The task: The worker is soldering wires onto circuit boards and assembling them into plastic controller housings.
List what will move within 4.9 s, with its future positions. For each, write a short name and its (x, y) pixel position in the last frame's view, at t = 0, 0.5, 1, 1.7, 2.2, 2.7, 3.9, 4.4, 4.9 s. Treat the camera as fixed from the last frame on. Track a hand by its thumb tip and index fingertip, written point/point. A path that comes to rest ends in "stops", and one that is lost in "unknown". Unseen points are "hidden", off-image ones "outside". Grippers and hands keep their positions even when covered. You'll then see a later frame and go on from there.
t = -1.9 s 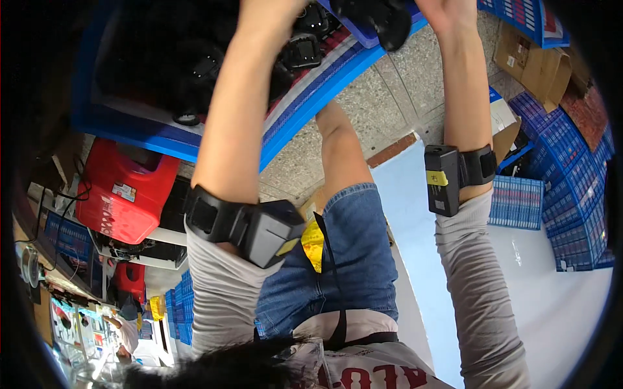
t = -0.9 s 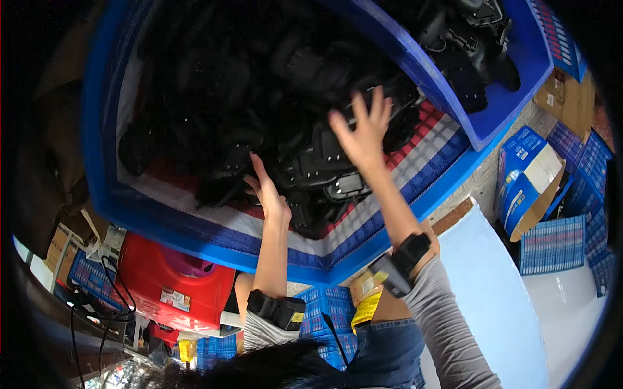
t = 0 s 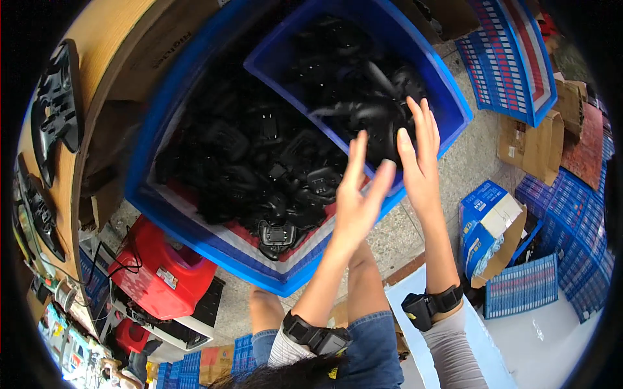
bunch of black controller shells: (297, 214) (297, 214) (291, 226) (328, 234) (357, 135) hidden hidden hidden hidden
bunch of black controller shells: hidden hidden hidden hidden hidden (299, 198) (278, 203) (308, 48) hidden
left hand: (382, 171)/(355, 142) (263, 217)/(251, 223) (272, 216)/(267, 212) (306, 203)/(303, 178) (258, 184)/(258, 180) (248, 212)/(249, 217) (263, 196)/(277, 184) (260, 167)/(250, 167) (240, 179)/(241, 176)
right hand: (395, 136)/(406, 108) (327, 171)/(338, 160) (308, 195)/(312, 188) (350, 166)/(322, 166) (365, 141)/(367, 124) (333, 155)/(347, 147) (292, 197)/(295, 167) (344, 124)/(341, 99) (298, 150)/(312, 137)

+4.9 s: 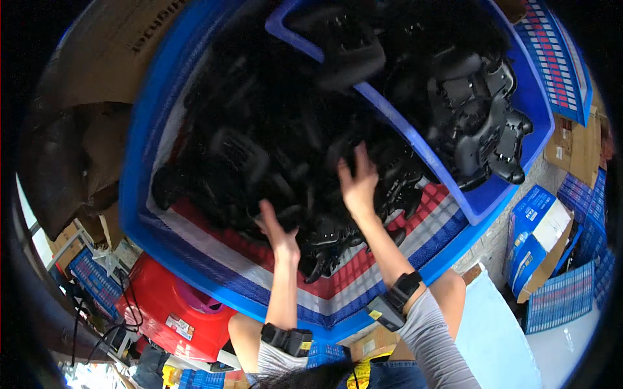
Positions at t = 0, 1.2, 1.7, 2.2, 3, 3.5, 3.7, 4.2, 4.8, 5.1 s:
small blue plastic bin: (428, 83) (428, 83) (415, 75) (387, 87) (467, 285) outside outside outside outside outside
bunch of black controller shells: (311, 194) (369, 249) (460, 110) hidden hidden hidden hidden hidden hidden hidden
left hand: (260, 207)/(262, 200) (404, 315)/(360, 254) (407, 163)/(350, 166) (388, 157)/(366, 139) outside outside outside outside outside outside
right hand: (338, 164)/(353, 146) (433, 289)/(405, 264) (539, 111)/(542, 99) (509, 100)/(505, 89) (563, 328)/(564, 314) outside unknown

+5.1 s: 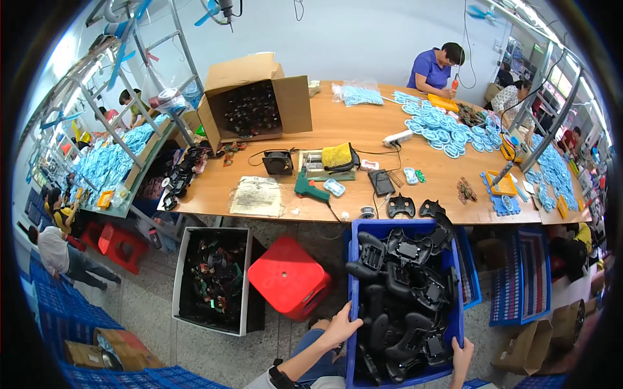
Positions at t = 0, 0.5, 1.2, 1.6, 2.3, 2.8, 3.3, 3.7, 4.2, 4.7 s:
small blue plastic bin: (404, 300) (410, 278) (437, 232) (431, 213) (420, 206) (428, 223) (442, 249) (442, 254) (438, 245) (422, 219)
left hand: (358, 321)/(355, 303) (365, 287)/(363, 267) (399, 240)/(396, 225) (396, 221)/(391, 209) (388, 229)/(380, 216) (391, 240)/(388, 227) (405, 260)/(400, 245) (406, 266)/(401, 252) (397, 249)/(397, 240) (386, 237)/(382, 229)
right hand: (455, 338)/(456, 342) (453, 332)/(452, 338) (485, 282)/(483, 289) (484, 255)/(484, 260) (484, 242)/(486, 249) (488, 266)/(488, 273) (492, 296)/(491, 301) (490, 302)/(489, 306) (483, 288)/(482, 289) (480, 257)/(481, 258)

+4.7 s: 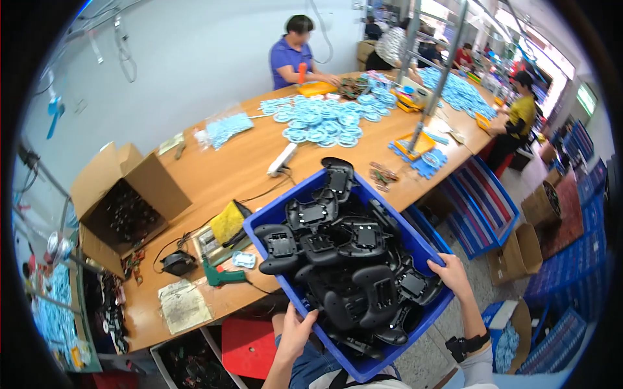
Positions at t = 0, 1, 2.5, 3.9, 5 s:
small blue plastic bin: (346, 267) (239, 140) (209, 135) (206, 147) (206, 147)
left hand: (317, 310)/(309, 299) (205, 156)/(207, 153) (203, 188)/(211, 187) (235, 302)/(232, 286) (237, 345)/(233, 341)
right hand: (430, 263)/(432, 260) (277, 98)/(285, 98) (228, 116)/(221, 103) (264, 336)/(259, 334) (272, 328)/(270, 329)

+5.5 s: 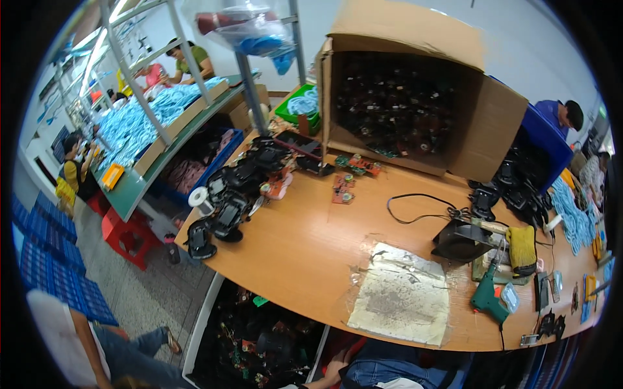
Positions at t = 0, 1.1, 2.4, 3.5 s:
left hand: (352, 359)/(352, 347) (415, 375)/(419, 373) outside (518, 280)/(514, 281)
right hand: outside (485, 386)/outside (470, 270)/(467, 262) (425, 351)/(409, 335)

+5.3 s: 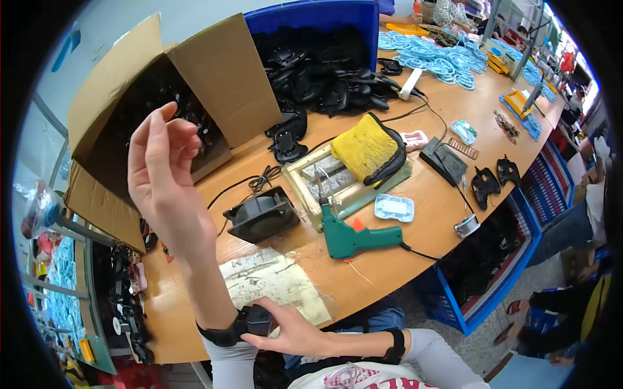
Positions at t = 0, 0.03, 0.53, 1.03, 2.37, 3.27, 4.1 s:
left hand: (159, 127)/(174, 105) (147, 135)/(160, 110) (391, 333)/(379, 305) (411, 317)/(401, 291) (164, 309)/(158, 295) (161, 320)/(153, 310) (310, 357)/(307, 344)
right hand: (247, 338)/(248, 304) (247, 341)/(247, 308) (403, 197)/(400, 154) (417, 138)/(417, 110) (263, 386)/(247, 358) (278, 384)/(263, 367) (364, 325)/(358, 320)

